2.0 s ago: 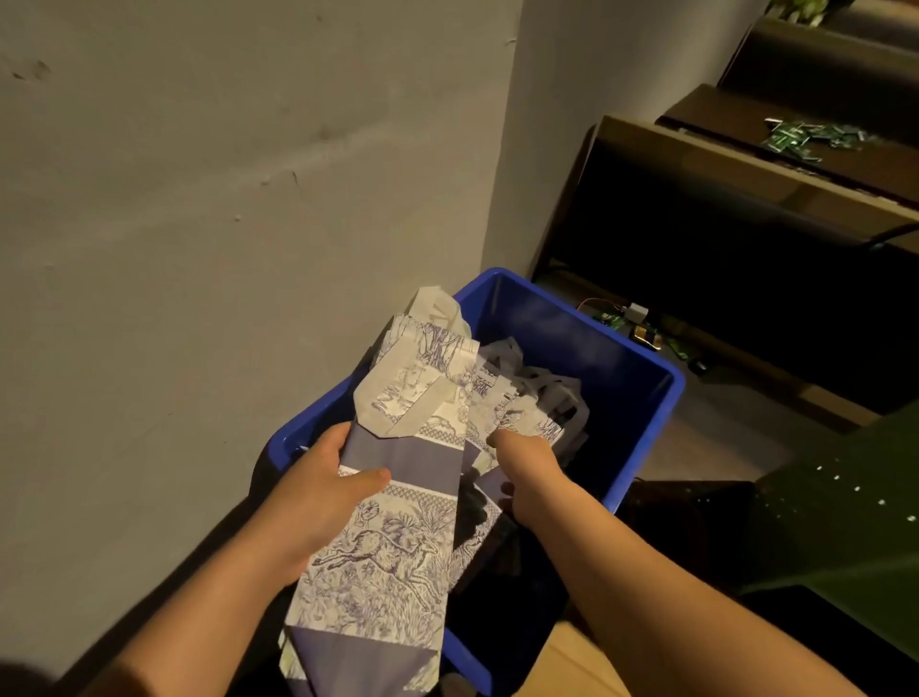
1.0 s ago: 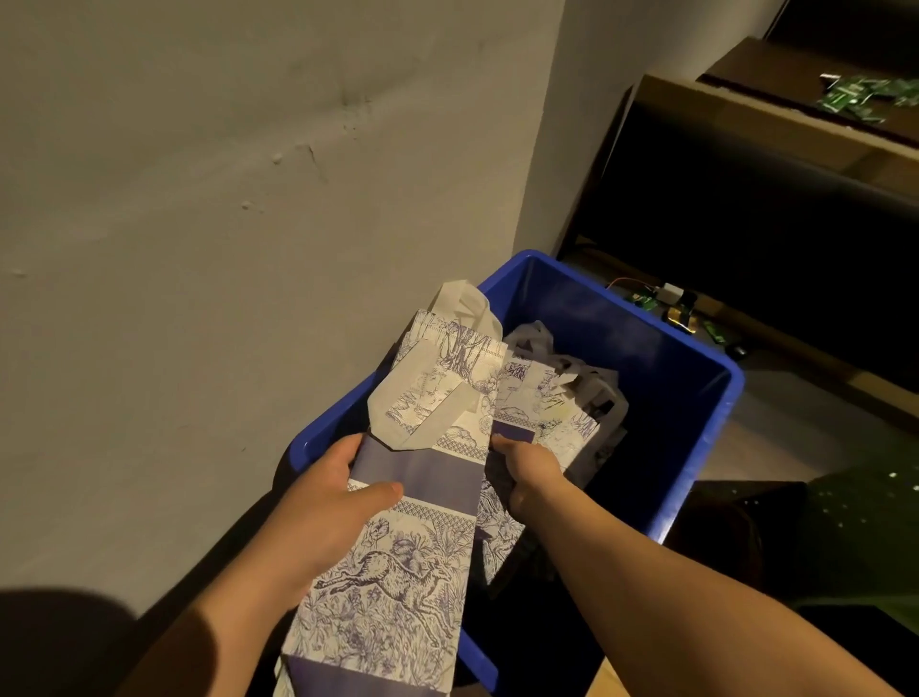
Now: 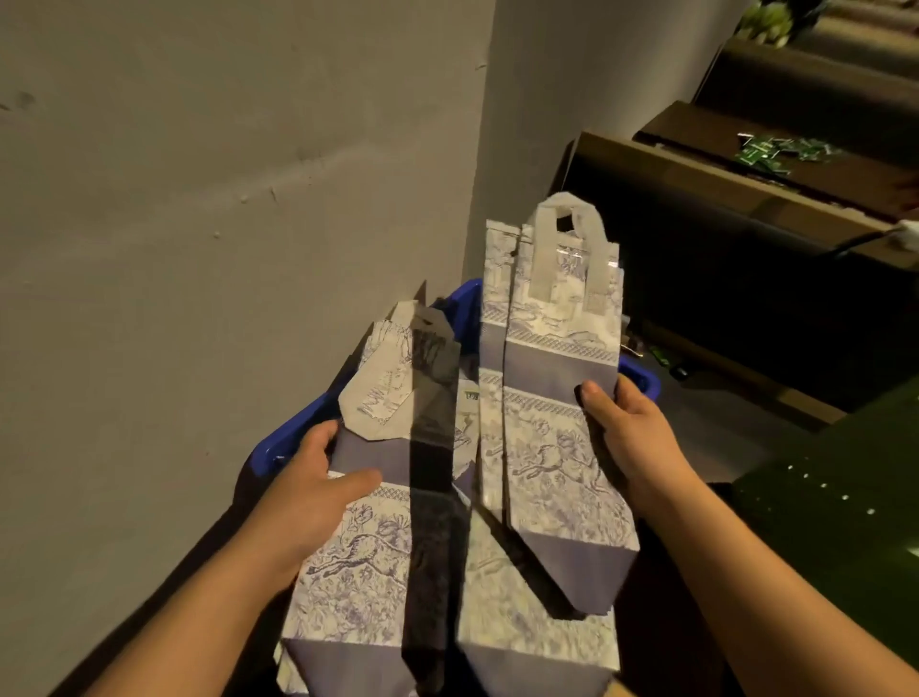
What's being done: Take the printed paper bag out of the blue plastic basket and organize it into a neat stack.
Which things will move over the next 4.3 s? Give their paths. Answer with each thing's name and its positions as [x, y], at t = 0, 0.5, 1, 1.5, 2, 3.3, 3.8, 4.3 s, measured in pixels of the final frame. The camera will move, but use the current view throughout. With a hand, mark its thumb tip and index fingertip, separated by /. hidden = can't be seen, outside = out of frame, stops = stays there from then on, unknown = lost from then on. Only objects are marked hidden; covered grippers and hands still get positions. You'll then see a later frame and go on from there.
stack of blue-and-white printed bags: [373, 517] [393, 562] [391, 522] [464, 513] [462, 531] [352, 543] stops
small bunch of printed bags: [553, 438] [512, 450] [498, 491] hidden hidden hidden hidden hidden
small bunch of printed bags: hidden hidden hidden hidden hidden [484, 462] [482, 439] [484, 467]
left hand: [380, 472]/[358, 413] [416, 455]/[431, 436] [394, 432]/[398, 408] [399, 416]/[367, 366] [450, 444]/[428, 421] [354, 484]/[353, 454] [355, 490]/[354, 456] [354, 494]/[355, 462]
right hand: [580, 382]/[568, 370] [547, 408]/[536, 402] [539, 441]/[528, 427] [517, 457]/[507, 434] [488, 478]/[504, 413] [392, 458]/[393, 488] [476, 444]/[477, 442] [481, 485]/[482, 489]

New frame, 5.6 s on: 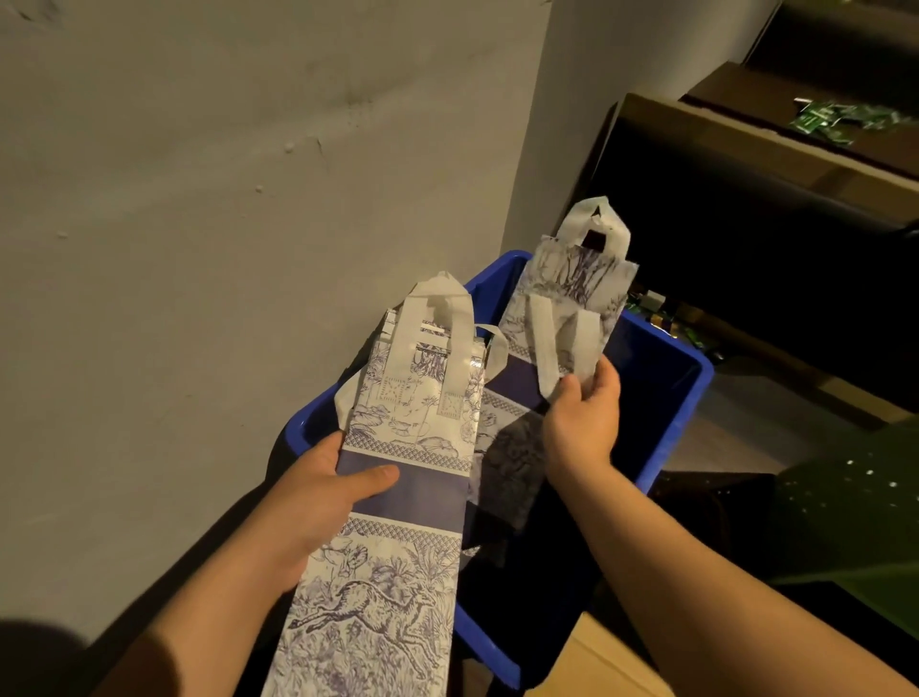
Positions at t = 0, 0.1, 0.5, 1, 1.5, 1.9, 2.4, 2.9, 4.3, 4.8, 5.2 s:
stack of blue-and-white printed bags: [392, 532] [388, 534] [423, 518] [432, 493] [487, 483] [487, 490] [428, 492] [401, 493] [396, 497] [403, 496] [410, 483]
small bunch of printed bags: [534, 395] [545, 395] [597, 430] [511, 469] hidden hidden hidden hidden hidden hidden hidden
small bunch of printed bags: hidden hidden hidden hidden hidden hidden [526, 411] [496, 434] [510, 437] [594, 436] [529, 459]
left hand: [392, 471]/[390, 440] [389, 472]/[388, 441] [423, 458]/[420, 429] [425, 383]/[467, 398] [457, 421]/[457, 404] [473, 419]/[463, 400] [420, 434]/[415, 405] [395, 447]/[394, 418] [392, 449]/[391, 421] [403, 447]/[401, 423] [456, 430]/[452, 418]
right hand: [575, 375]/[597, 353] [603, 363]/[622, 344] [618, 372]/[599, 370] [582, 385]/[575, 379] [538, 383]/[554, 347] [498, 432]/[527, 369] [526, 414]/[513, 428] [488, 434]/[504, 448] [522, 415]/[521, 406] [617, 403]/[610, 385] [584, 415]/[578, 386]

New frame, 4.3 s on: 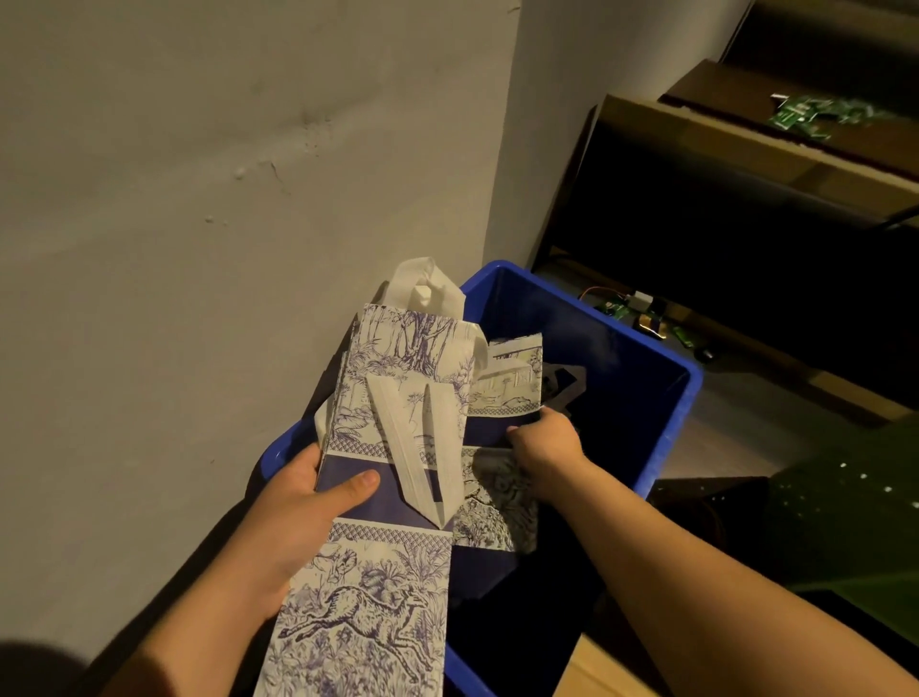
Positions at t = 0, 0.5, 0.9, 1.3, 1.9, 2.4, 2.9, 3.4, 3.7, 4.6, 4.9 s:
stack of blue-and-white printed bags: [379, 529] [387, 527] [393, 516] [473, 523] [470, 534] [449, 536] [402, 540] [395, 527] [396, 524] [390, 536] [391, 537]
small bunch of printed bags: [500, 453] [584, 453] [516, 485] hidden hidden hidden hidden hidden hidden hidden hidden
small bunch of printed bags: hidden hidden hidden hidden hidden [538, 433] [538, 433] [513, 409] [506, 405] [506, 392] [538, 375]
left hand: [374, 478]/[372, 447] [385, 475]/[383, 449] [439, 458]/[435, 443] [419, 441]/[431, 439] [402, 432]/[424, 434] [460, 465]/[433, 444] [405, 487]/[393, 450] [394, 491]/[386, 455] stops
right hand: [511, 430]/[510, 420] [606, 418]/[598, 400] [571, 437]/[564, 406] [539, 455]/[544, 418] [514, 469]/[523, 422] [484, 467]/[515, 398] [507, 439]/[501, 445] [501, 431]/[504, 438] [484, 419]/[497, 434] [478, 426]/[480, 423] [535, 370]/[538, 356]

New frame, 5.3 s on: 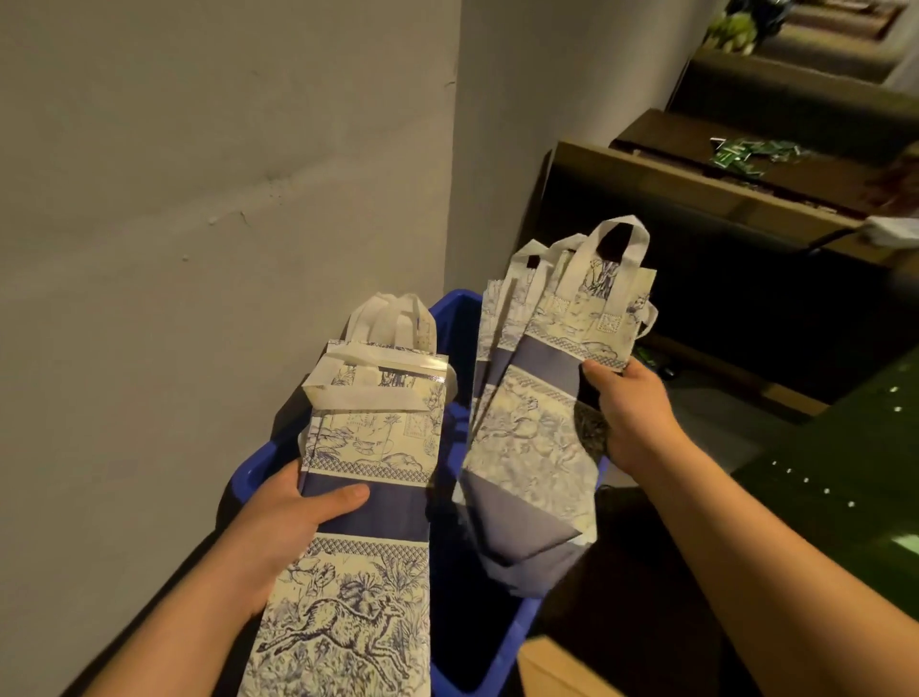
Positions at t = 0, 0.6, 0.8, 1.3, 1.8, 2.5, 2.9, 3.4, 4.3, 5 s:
stack of blue-and-white printed bags: [359, 539] [403, 539] [434, 537] [609, 599] outside outside outside outside outside outside
small bunch of printed bags: [543, 410] [552, 502] [591, 566] hidden hidden hidden hidden hidden hidden hidden
left hand: [367, 492]/[357, 465] [423, 418]/[433, 422] [469, 414]/[451, 415] [603, 549]/[601, 509] [773, 665]/[734, 618] outside outside outside outside outside
right hand: [584, 361]/[582, 350] [598, 407]/[593, 387] [601, 444]/[602, 411] [627, 513]/[664, 451] [751, 676]/[766, 621] outside outside outside outside outside

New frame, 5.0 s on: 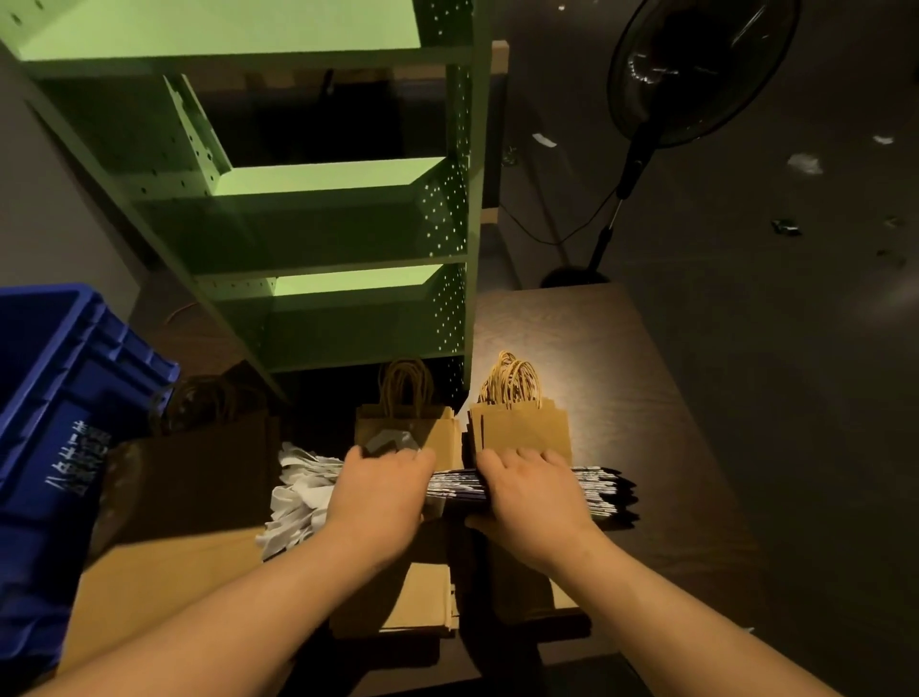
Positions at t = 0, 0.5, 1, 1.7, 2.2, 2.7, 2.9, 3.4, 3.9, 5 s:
stack of blue-and-white printed bags: [459, 492] [439, 488] [355, 338] outside outside outside outside outside outside outside
left hand: [421, 498]/[428, 465] [400, 455]/[380, 482] [70, 197]/[189, 266] outside outside/[77, 9] outside/[76, 17] outside outside outside outside
right hand: [462, 504]/[473, 463] [475, 490]/[480, 465] [408, 374]/[395, 325] outside outside outside outside outside outside outside

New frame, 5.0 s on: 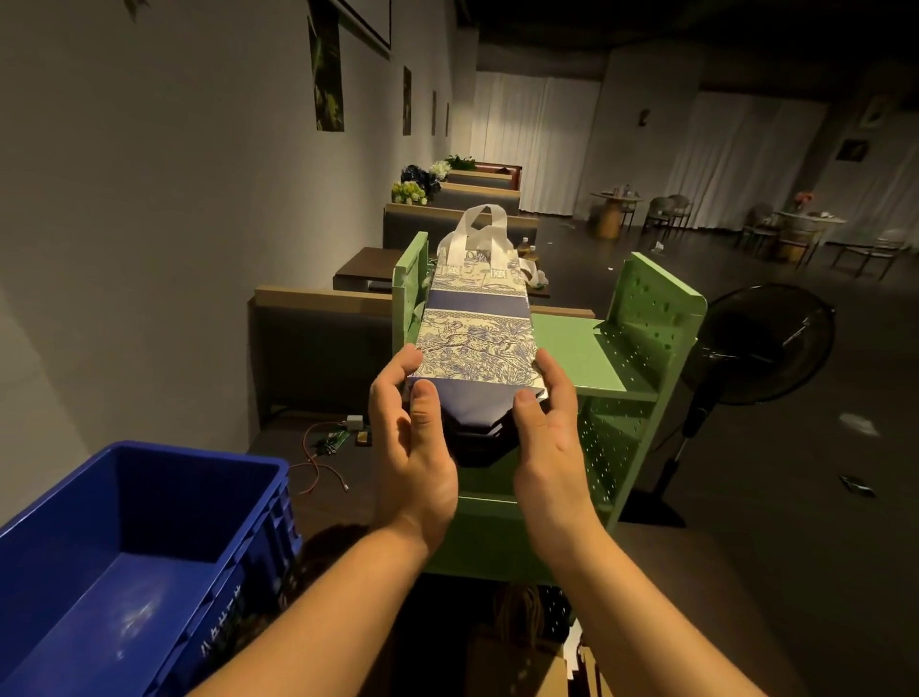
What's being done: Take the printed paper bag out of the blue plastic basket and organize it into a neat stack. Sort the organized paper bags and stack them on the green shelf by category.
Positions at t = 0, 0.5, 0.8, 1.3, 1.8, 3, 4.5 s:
stack of blue-and-white printed bags: [477, 338] [476, 335] [474, 334] [471, 332] [464, 367] stops
stack of brown paper bags: [514, 673] [514, 673] [514, 673] [514, 673] [514, 673] outside outside
left hand: [420, 386]/[413, 349] [407, 383]/[405, 333] [400, 375]/[403, 325] [419, 363]/[424, 329] [372, 394]/[379, 374] outside outside
right hand: [516, 385]/[536, 346] [544, 369]/[544, 343] [542, 371]/[536, 338] [521, 352]/[518, 327] [576, 385]/[564, 360] outside outside

